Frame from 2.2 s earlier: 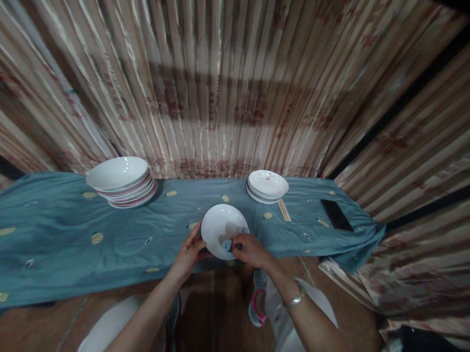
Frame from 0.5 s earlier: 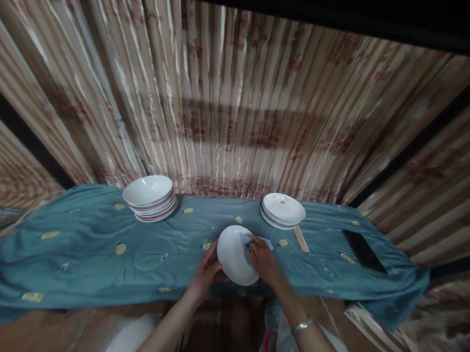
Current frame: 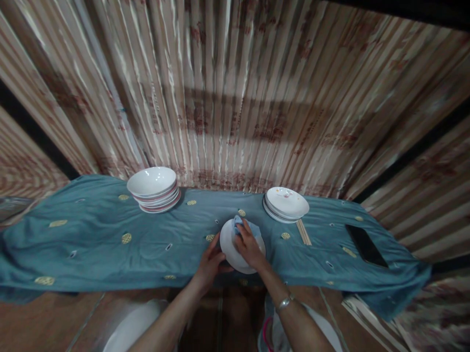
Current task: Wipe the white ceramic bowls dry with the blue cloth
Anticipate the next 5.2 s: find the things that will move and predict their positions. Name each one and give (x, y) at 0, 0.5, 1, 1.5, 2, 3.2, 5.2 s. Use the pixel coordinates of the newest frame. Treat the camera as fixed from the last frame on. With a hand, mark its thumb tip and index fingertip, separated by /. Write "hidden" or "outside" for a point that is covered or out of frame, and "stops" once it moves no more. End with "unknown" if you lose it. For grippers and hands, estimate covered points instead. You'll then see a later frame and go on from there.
small blue cloth: (237, 227) (225, 235) (231, 229) (247, 225) (253, 238) (228, 260) (261, 237)
left hand: (228, 253)/(221, 232) (228, 254)/(221, 233) (232, 253)/(226, 229) (231, 253)/(223, 230) (228, 252)/(219, 232) (225, 243)/(223, 231) (233, 258)/(220, 235)
right hand: (237, 236)/(234, 224) (226, 245)/(222, 231) (238, 240)/(232, 218) (260, 227)/(253, 218) (268, 242)/(261, 231) (236, 265)/(222, 249) (268, 238)/(266, 239)

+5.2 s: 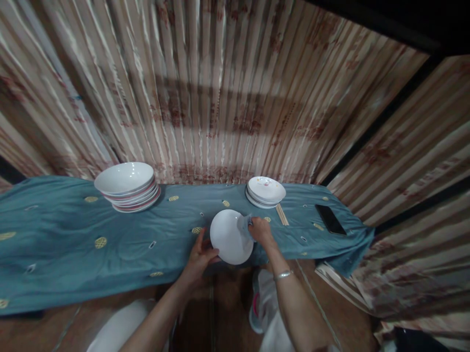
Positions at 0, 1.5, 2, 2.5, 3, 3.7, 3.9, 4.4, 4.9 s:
white ceramic bowl: (231, 237) (222, 228) (223, 225) (227, 231) (225, 231) (226, 227) stops
small blue cloth: (245, 225) (231, 249) (213, 246) (212, 225) (230, 224) (221, 250) (218, 247) (219, 223) (234, 230)
left hand: (219, 246)/(206, 228) (211, 239)/(205, 226) (212, 237)/(204, 225) (216, 239)/(207, 225) (216, 241)/(206, 226) (216, 237)/(208, 225) (216, 236)/(208, 224) (221, 236)/(213, 222) (222, 236)/(212, 222)
right hand: (251, 224)/(249, 226) (237, 247)/(232, 250) (220, 245)/(208, 245) (218, 228)/(213, 210) (233, 231)/(229, 217) (226, 252)/(213, 244) (225, 250)/(210, 238) (225, 231)/(218, 213) (238, 237)/(233, 222)

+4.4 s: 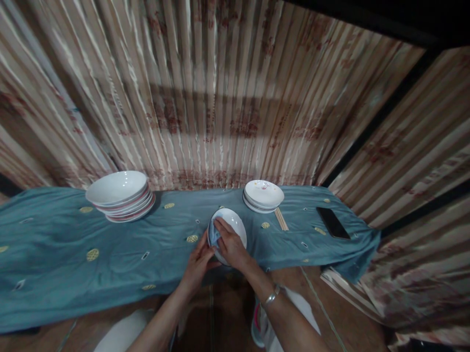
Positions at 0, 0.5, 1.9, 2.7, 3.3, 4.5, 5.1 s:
small blue cloth: (214, 232) (230, 237) (235, 229) (214, 242) (235, 247) (226, 256) (250, 231)
right hand: (220, 240)/(212, 221) (235, 245)/(229, 229) (237, 234)/(232, 222) (215, 238)/(205, 230) (239, 248)/(230, 247) (233, 257)/(220, 258) (252, 226)/(246, 229)

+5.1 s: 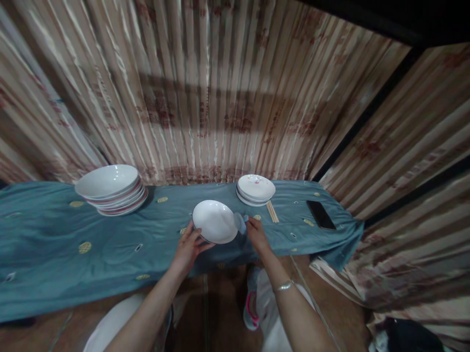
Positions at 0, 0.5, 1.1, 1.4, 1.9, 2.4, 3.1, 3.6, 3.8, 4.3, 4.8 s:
white ceramic bowl: (215, 222) (213, 223) (219, 229) (219, 228) (217, 219) (218, 214) (207, 218) (210, 214) (213, 213) (209, 214) (207, 213)
small blue cloth: (241, 223) (239, 226) (241, 233) (241, 231) (237, 209) (212, 203) (224, 210) (221, 194) (207, 199) (228, 199) (201, 197)
left hand: (202, 231)/(198, 219) (197, 231)/(199, 226) (200, 229)/(207, 229) (205, 235)/(198, 223) (212, 225)/(212, 229) (202, 218)/(203, 218) (192, 213)/(193, 215) (196, 212)/(198, 213) (197, 212)/(197, 212) (194, 209)/(195, 212) (191, 210)/(193, 210)
right hand: (243, 219)/(237, 222) (240, 231)/(234, 216) (244, 235)/(234, 233) (244, 232)/(234, 231) (240, 217)/(235, 204) (201, 225)/(195, 209) (229, 201)/(223, 196) (212, 209)/(211, 193) (204, 219)/(196, 199) (229, 205)/(229, 194) (200, 214)/(198, 198)

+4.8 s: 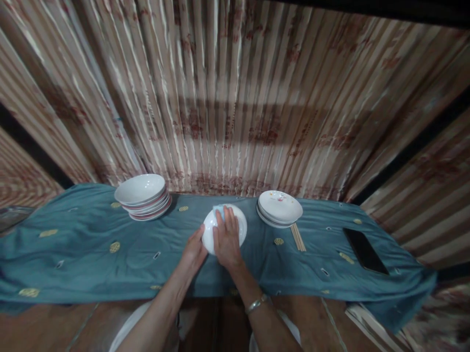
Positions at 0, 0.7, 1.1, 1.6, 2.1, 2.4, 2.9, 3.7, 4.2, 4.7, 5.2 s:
white ceramic bowl: (224, 230) (220, 233) (220, 234) (224, 233) (220, 235) (217, 237) (220, 233) (220, 235) (214, 241) stops
small blue cloth: (220, 212) (239, 216) (225, 215) (208, 223) (238, 220) (226, 230) (204, 236) (239, 234) (226, 241) (218, 224) (190, 238)
left hand: (208, 224)/(211, 224) (205, 227)/(209, 228) (205, 229)/(211, 227) (205, 232)/(209, 229) (204, 229)/(210, 225) (201, 231)/(208, 226) (201, 232)/(208, 227) (202, 230)/(209, 227) (199, 240)/(203, 232) unknown
right hand: (217, 230)/(217, 213) (240, 223)/(240, 210) (219, 230)/(223, 212) (211, 240)/(204, 223) (237, 227)/(239, 214) (222, 238)/(226, 222) (210, 255)/(201, 237) (243, 228)/(243, 219) (224, 253)/(224, 238) (214, 231)/(215, 222) (193, 249)/(186, 242)

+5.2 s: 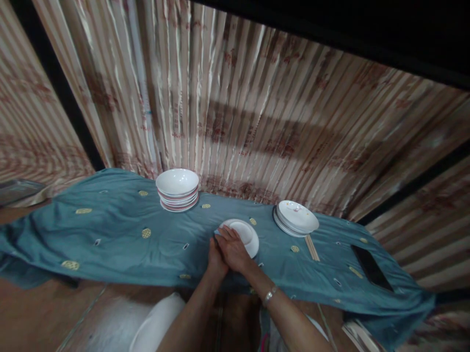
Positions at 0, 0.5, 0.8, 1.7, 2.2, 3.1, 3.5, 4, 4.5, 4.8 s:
white ceramic bowl: (239, 240) (238, 239) (238, 239) (251, 242) (254, 241) (239, 227) (242, 228) (247, 230) stops
small blue cloth: (218, 233) (247, 250) (255, 242) (236, 216) (265, 235) (244, 256) (238, 252) (241, 244) (252, 238) (246, 246)
left hand: (215, 236)/(225, 230) (224, 240)/(227, 233) (225, 240)/(226, 233) (250, 250)/(246, 239) (250, 251)/(245, 239) (239, 233)/(229, 225) (242, 234)/(232, 225) (245, 236)/(238, 228) stops
right hand: (221, 243)/(213, 236) (248, 262)/(248, 244) (252, 245)/(254, 235) (239, 222)/(232, 217) (264, 223)/(258, 224) (244, 255)/(246, 239) (234, 258)/(234, 239) (243, 249)/(240, 229) (255, 236)/(252, 226) (250, 252)/(247, 233)

